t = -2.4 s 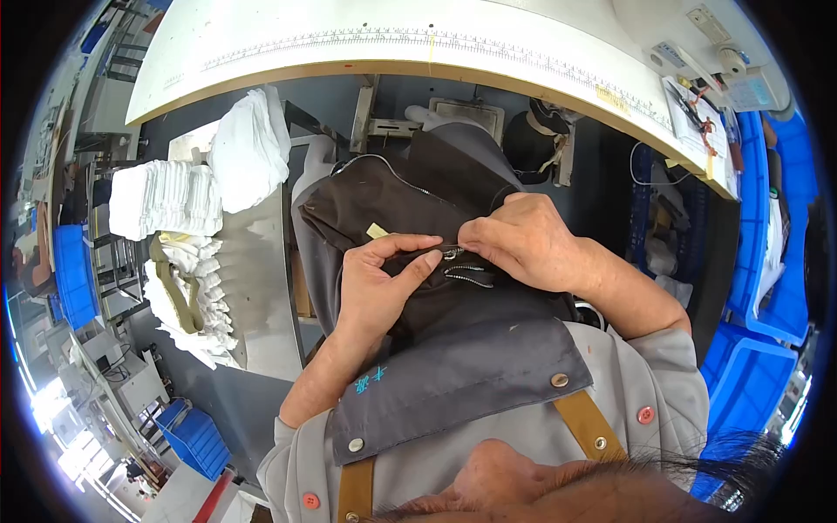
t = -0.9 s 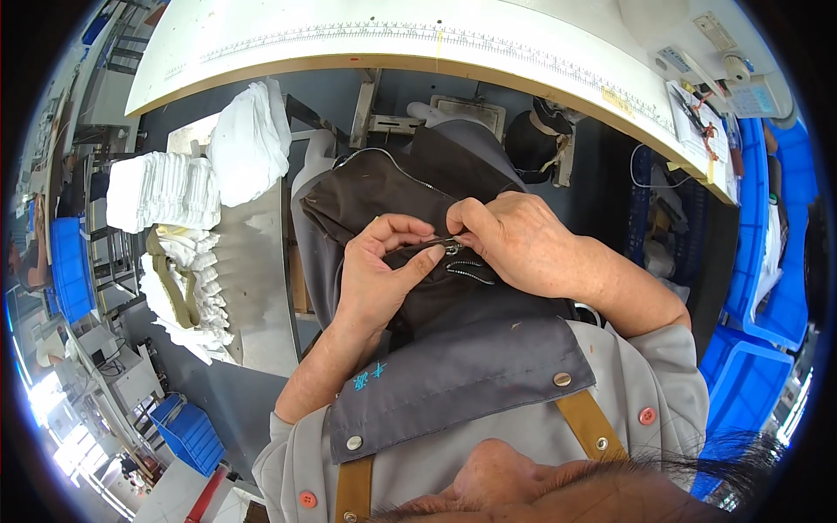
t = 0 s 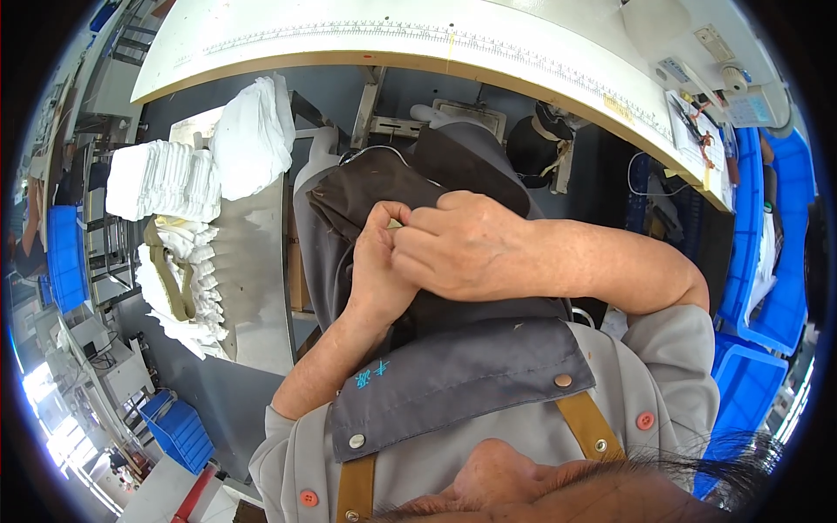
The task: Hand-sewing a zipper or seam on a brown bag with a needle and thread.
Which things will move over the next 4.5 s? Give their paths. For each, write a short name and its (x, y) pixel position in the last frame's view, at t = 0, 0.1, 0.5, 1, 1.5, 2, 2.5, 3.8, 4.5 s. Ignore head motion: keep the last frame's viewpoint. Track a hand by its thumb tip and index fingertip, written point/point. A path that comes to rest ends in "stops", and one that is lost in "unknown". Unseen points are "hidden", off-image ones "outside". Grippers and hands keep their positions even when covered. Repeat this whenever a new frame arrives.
brown zippered bag: (412, 194) (407, 186) (445, 229) (443, 219) (432, 217) stops
sewing needle with dark thread: (543, 215) (561, 211) (657, 195) (684, 88) (571, 156) (451, 231) (453, 232) (451, 232) (444, 233)
left hand: (443, 253)/(412, 227) (434, 248)/(413, 223) (455, 282)/(437, 269) (427, 264)/(421, 227) (423, 246)/(416, 234) (428, 244)/(421, 235) stops
right hand: (423, 263)/(419, 254) (408, 264)/(399, 250) (750, 151)/(712, 165) (711, 109)/(690, 83) (664, 185)/(653, 185) (475, 238)/(474, 228) (479, 237)/(475, 227) (471, 235)/(470, 226) (462, 237)/(463, 227)

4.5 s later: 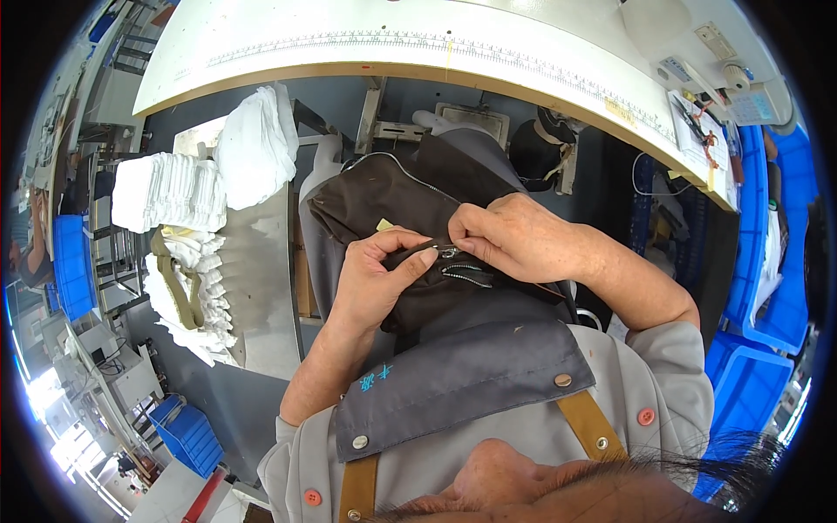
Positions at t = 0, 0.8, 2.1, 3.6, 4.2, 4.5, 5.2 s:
sewing needle with dark thread: (447, 243) hidden (424, 192) (403, 222) (404, 234) (415, 240) (439, 254)
left hand: (432, 258)/(431, 246) (432, 264)/(419, 232) (443, 260)/(432, 228) (383, 232)/(399, 250) (403, 243)/(398, 257) (423, 258)/(419, 232) (423, 258)/(423, 249)
right hand: (466, 247)/(467, 237) (445, 260)/(448, 255) (431, 173)/(427, 187) (467, 234)/(452, 214) (476, 232)/(488, 237) (485, 240)/(470, 230) (478, 249)/(473, 242)

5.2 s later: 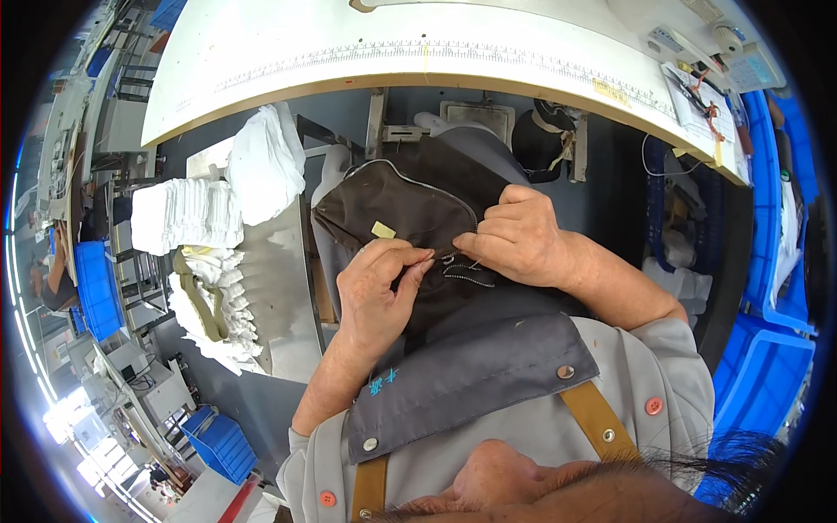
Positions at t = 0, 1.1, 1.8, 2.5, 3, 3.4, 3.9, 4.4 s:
brown zippered bag: (429, 230) (429, 230) (429, 229) (433, 239) (437, 238) (411, 196) (460, 201) (468, 188)
sewing needle with dark thread: (438, 256) (441, 256) (474, 260) (639, 260) (771, 260) (805, 205) (644, 226) (511, 246)
left hand: (424, 261)/(422, 252) (428, 263)/(427, 254) (428, 261)/(427, 252) (450, 205)/(471, 181) (395, 250)/(402, 236) (344, 158)/(344, 138) (475, 259)/(477, 251) (471, 248)/(475, 241)
right hand: (477, 248)/(470, 242) (474, 252)/(461, 245) (475, 253)/(462, 244) (734, 344)/(719, 352) (754, 292)/(763, 241) (792, 239)/(790, 164) (571, 284)/(580, 247) (517, 252)/(524, 241)

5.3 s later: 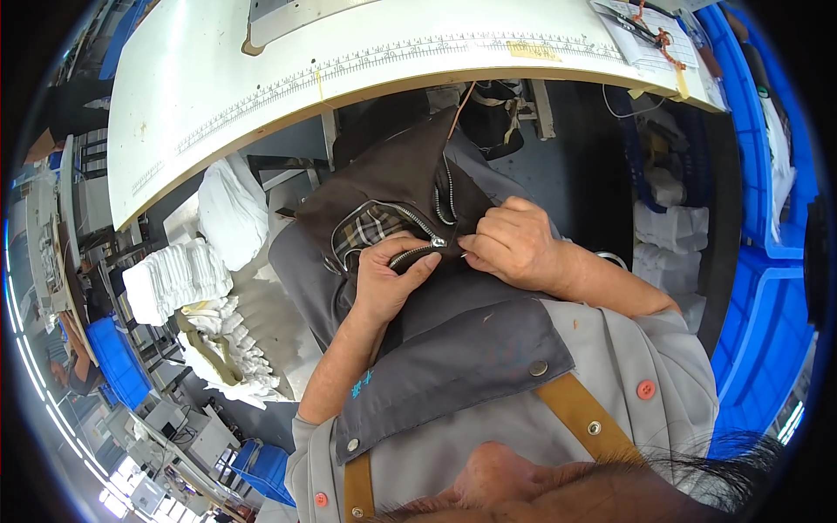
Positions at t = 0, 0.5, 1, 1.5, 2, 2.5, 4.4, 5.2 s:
sewing needle with dark thread: (463, 255) (461, 256) (458, 256) (452, 250) (451, 250) stops
right hand: (471, 249)/(476, 244) (473, 250)/(467, 233) (478, 244)/(474, 239) (474, 251)/(464, 240) (482, 248)/(467, 241) (482, 245)/(469, 240) (464, 251)/(466, 244) (459, 250)/(459, 247)

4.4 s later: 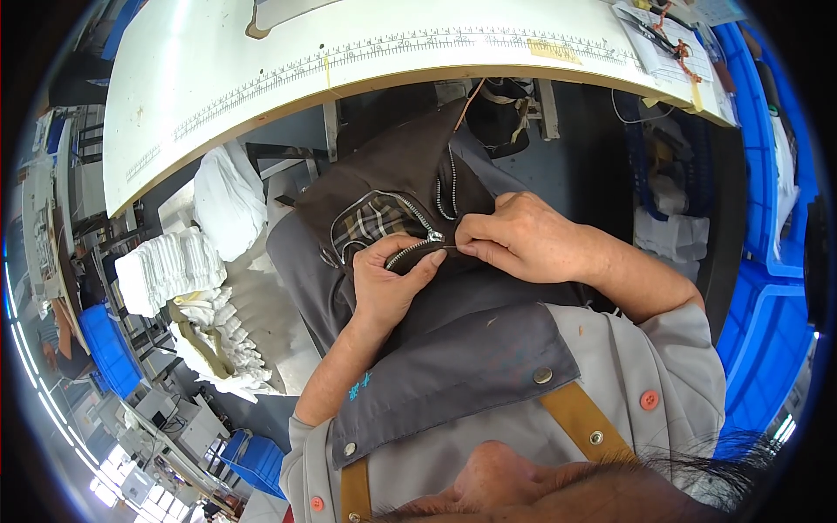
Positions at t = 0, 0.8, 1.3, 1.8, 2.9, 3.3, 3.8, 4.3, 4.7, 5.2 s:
right hand: (470, 253)/(472, 245) (464, 251)/(465, 248) (474, 255)/(467, 253) (472, 251)/(469, 251) (467, 255)/(467, 255) (474, 254)/(469, 256) (467, 252)/(466, 252) (458, 253)/(461, 247) (456, 249)/(462, 247) (453, 247)/(465, 245)

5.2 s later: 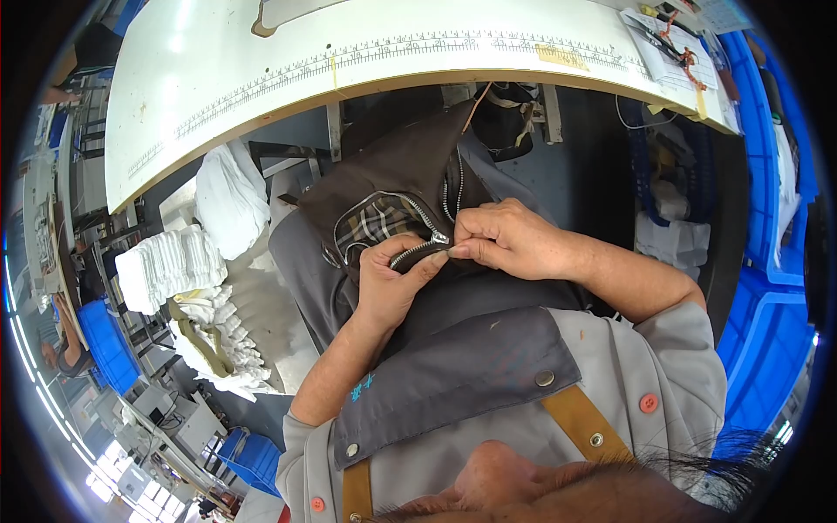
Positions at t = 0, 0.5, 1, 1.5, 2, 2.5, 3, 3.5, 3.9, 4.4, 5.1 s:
brown zippered bag: (411, 196) (409, 194) (407, 194) (403, 193) (398, 193) (394, 191) (399, 190) (389, 214) (415, 199) stops
sewing needle with dark thread: (449, 250) (450, 242) (440, 242) (423, 247) hidden hidden hidden (370, 216) (486, 6) (502, 37) (458, 253)
right hand: (456, 250)/(468, 248) (471, 241)/(474, 236) (451, 250)/(456, 233) (452, 255)/(446, 239) (434, 242)/(433, 227) (433, 255)/(415, 249) (446, 250)/(437, 237) (380, 221)/(397, 226) outside unknown

